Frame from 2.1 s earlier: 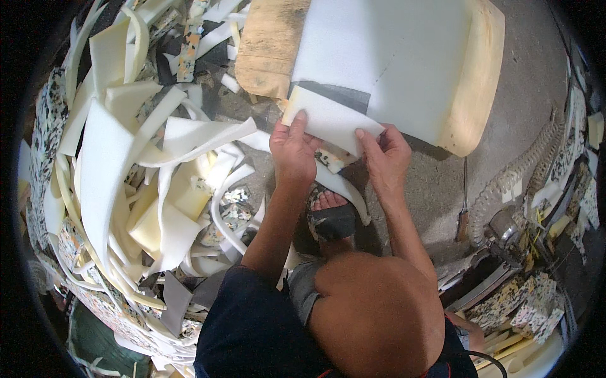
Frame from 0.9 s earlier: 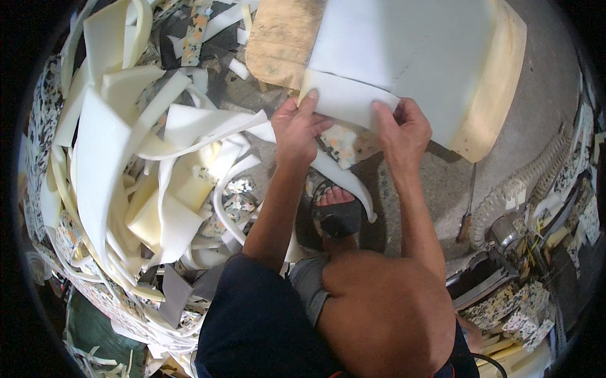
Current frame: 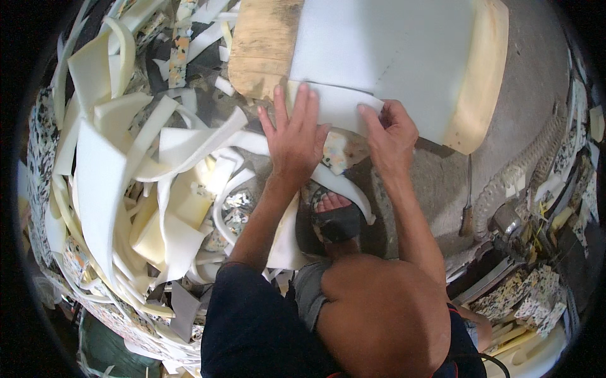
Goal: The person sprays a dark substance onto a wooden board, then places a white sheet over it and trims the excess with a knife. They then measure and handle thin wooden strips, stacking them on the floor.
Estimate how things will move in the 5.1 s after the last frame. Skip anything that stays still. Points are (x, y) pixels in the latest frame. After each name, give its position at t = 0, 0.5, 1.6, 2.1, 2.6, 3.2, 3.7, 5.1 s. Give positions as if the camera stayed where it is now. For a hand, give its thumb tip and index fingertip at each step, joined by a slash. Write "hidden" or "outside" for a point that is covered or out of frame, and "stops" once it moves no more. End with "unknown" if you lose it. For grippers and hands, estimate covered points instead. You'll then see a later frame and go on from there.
plywood board with white foam pad: (374, 55) (374, 55) (373, 54) (370, 59) (369, 58) (384, 54) (422, 67) (422, 67)
rectangular white foam patch: (334, 107) (336, 104) (323, 102) (330, 104) (325, 106) (329, 106) (391, 125) (403, 119)
long knife with wooden handle: (470, 196) (470, 196) hidden hidden hidden hidden (464, 173) (442, 198)
left hand: (322, 124)/(310, 92) (336, 127)/(328, 88) (369, 137)/(363, 93) (318, 126)/(309, 74) (284, 111)/(284, 80) (242, 68)/(222, 69) (325, 99)/(309, 91) (407, 105)/(414, 100)
right hand: (365, 107)/(373, 109) (360, 108)/(376, 106) (479, 148)/(481, 149) (480, 141)/(464, 138) (487, 141)/(467, 134) (500, 142)/(478, 129) (475, 191)/(487, 184) (435, 221)/(445, 216)

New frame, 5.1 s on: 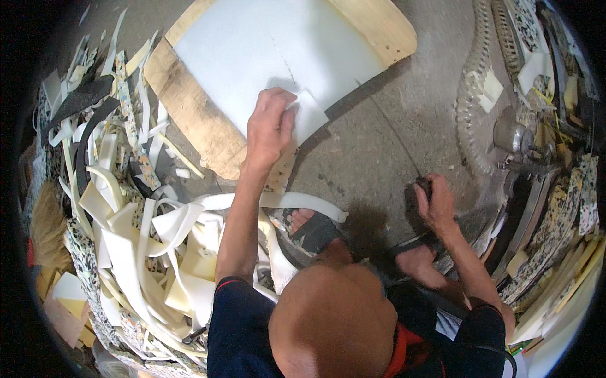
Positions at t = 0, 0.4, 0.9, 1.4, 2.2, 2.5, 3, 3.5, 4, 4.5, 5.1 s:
rectangular white foam patch: (298, 121) (300, 121) (302, 123) (302, 123) (303, 123) (304, 123) (289, 130) stops
long knife with wooden handle: (409, 161) (357, 161) (354, 159) (349, 153) (359, 161) (401, 175) (430, 153) (419, 138) stops
thin white foam sliver: hidden hidden hidden hidden (316, 104) (319, 106) (217, 79) hidden hidden hidden hidden
left hand: (290, 109)/(292, 101) (299, 98)/(292, 97) (302, 98)/(294, 98) (302, 96)/(293, 96) (300, 97)/(292, 96) (307, 96)/(305, 84) (212, 99)/(207, 89) (283, 133)/(280, 117) (284, 145)/(275, 122) (274, 150)/(264, 127) (257, 161)/(252, 135)
right hand: (418, 187)/(425, 176) (371, 184)/(370, 162) (369, 179)/(366, 159) (364, 173)/(360, 152) (375, 183)/(372, 161) (407, 203)/(410, 182) (430, 176)/(439, 155) (300, 132)/(302, 93) (295, 148)/(292, 106) (315, 119)/(309, 81) (275, 171)/(270, 126)

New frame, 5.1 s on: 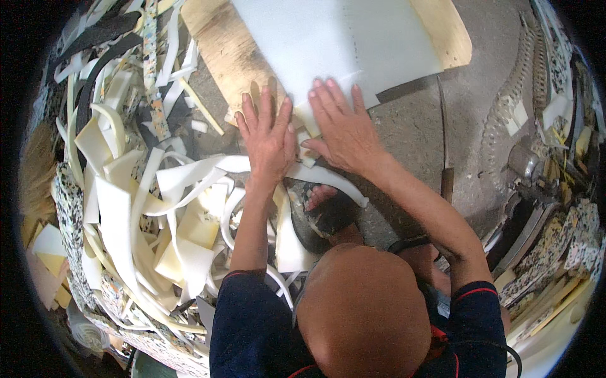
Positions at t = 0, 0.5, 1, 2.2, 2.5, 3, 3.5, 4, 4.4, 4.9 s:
plywood board with white foam pad: (327, 47) (327, 47) (330, 33) (317, 24) outside outside outside outside hidden outside
rectangular white foam patch: (333, 104) (333, 104) (335, 104) (308, 94) outside hidden hidden hidden hidden hidden
long knife with wooden handle: (445, 142) (445, 142) (445, 142) (445, 142) (445, 142) (445, 142) (441, 138) (456, 137) hidden hidden
left hand: (289, 127)/(290, 100) (295, 130)/(298, 103) (265, 124)/(240, 109) (178, 112)/(190, 98) (73, 125)/(100, 96) (66, 61)/(114, 50) unknown
right hand: (307, 142)/(314, 94) (337, 131)/(347, 84) (353, 122)/(370, 73) (490, 28)/(482, 32) unknown

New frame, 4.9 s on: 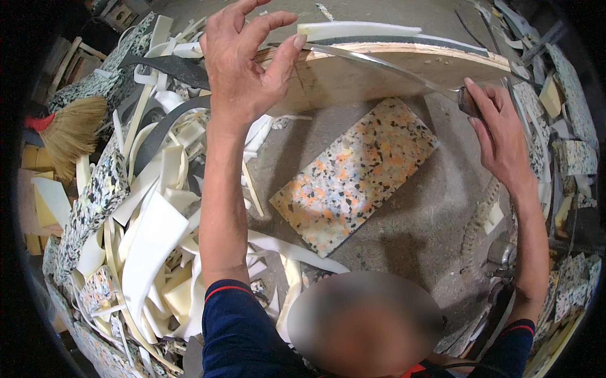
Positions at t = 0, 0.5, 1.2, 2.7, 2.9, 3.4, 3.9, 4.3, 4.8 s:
plywood board with white foam pad: (369, 68) (370, 68) (375, 66) (403, 175) (377, 176) (369, 171) (365, 173) (369, 181) (479, 113)
rectangular white foam patch: (358, 31) (359, 30) (357, 31) (371, 210) (365, 229) (360, 233) (368, 234) (412, 242) hidden
long knife with wooden handle: (398, 70) (405, 68) (439, 72) (459, 258) (459, 258) (459, 258) (459, 258) (459, 258) (467, 254)
narrow white foam strip: hidden (359, 27) (357, 27) (274, 162) (276, 194) hidden hidden hidden hidden
left hand: (292, 43)/(284, 11) (293, 38)/(283, 29) (288, 39)/(285, 30) (276, 214)/(272, 208) (275, 228)/(276, 226) (257, 212)/(260, 214) (270, 152)/(276, 159) (276, 138)/(284, 139) (490, 113)/(455, 121)
right hand: (478, 120)/(469, 80) (482, 114)/(472, 77) (493, 119)/(486, 83) (495, 178)/(471, 173) (454, 200)/(444, 201) (442, 208)/(442, 205) (464, 205)/(446, 204) (485, 184)/(472, 178) (509, 171)/(492, 149)

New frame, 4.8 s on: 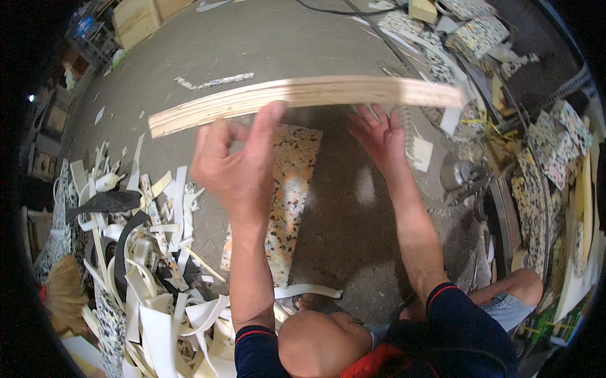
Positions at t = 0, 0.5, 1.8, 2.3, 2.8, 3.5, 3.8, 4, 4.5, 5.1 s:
plywood board with white foam pad: (308, 94) (331, 90) (346, 90) (299, 159) (299, 166) (287, 161) (283, 181) (297, 164) stops
steel ruler: hidden hidden (527, 104) (525, 94) (328, 29) (269, 85) (328, 51) (362, 40) (350, 39) (352, 51)
left hand: (270, 110)/(249, 143) (274, 108)/(229, 110) (297, 118)/(274, 89) (335, 221)/(288, 180) (333, 205)/(304, 180) (298, 152)/(252, 118) (277, 187)/(254, 159) (327, 192)/(298, 173) (318, 182)/(293, 176) (321, 175)/(299, 162)
right hand: (395, 109)/(369, 103) (398, 198)/(397, 194) (548, 191)/(551, 185) unknown

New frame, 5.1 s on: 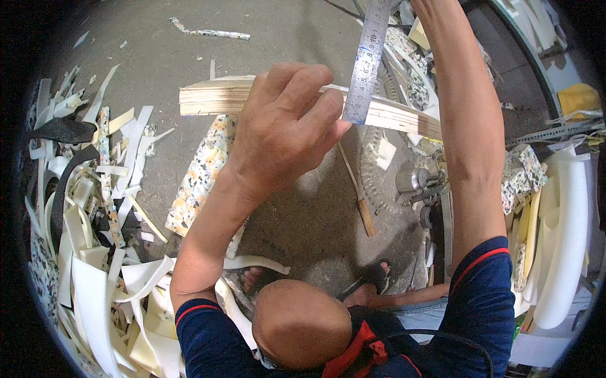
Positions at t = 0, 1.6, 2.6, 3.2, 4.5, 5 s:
plywood board with white foam pad: (322, 102) (320, 95) (317, 88) (315, 89) (309, 83) (294, 81)
steel ruler: (371, 43) (377, 44) (378, 44) (376, 49) (392, 23) (355, 4)
left hand: (338, 124)/(334, 101) (336, 109)/(342, 76) (351, 101)/(324, 46) (351, 104)/(327, 43) (344, 111)/(215, 54) (315, 113)/(189, 88)

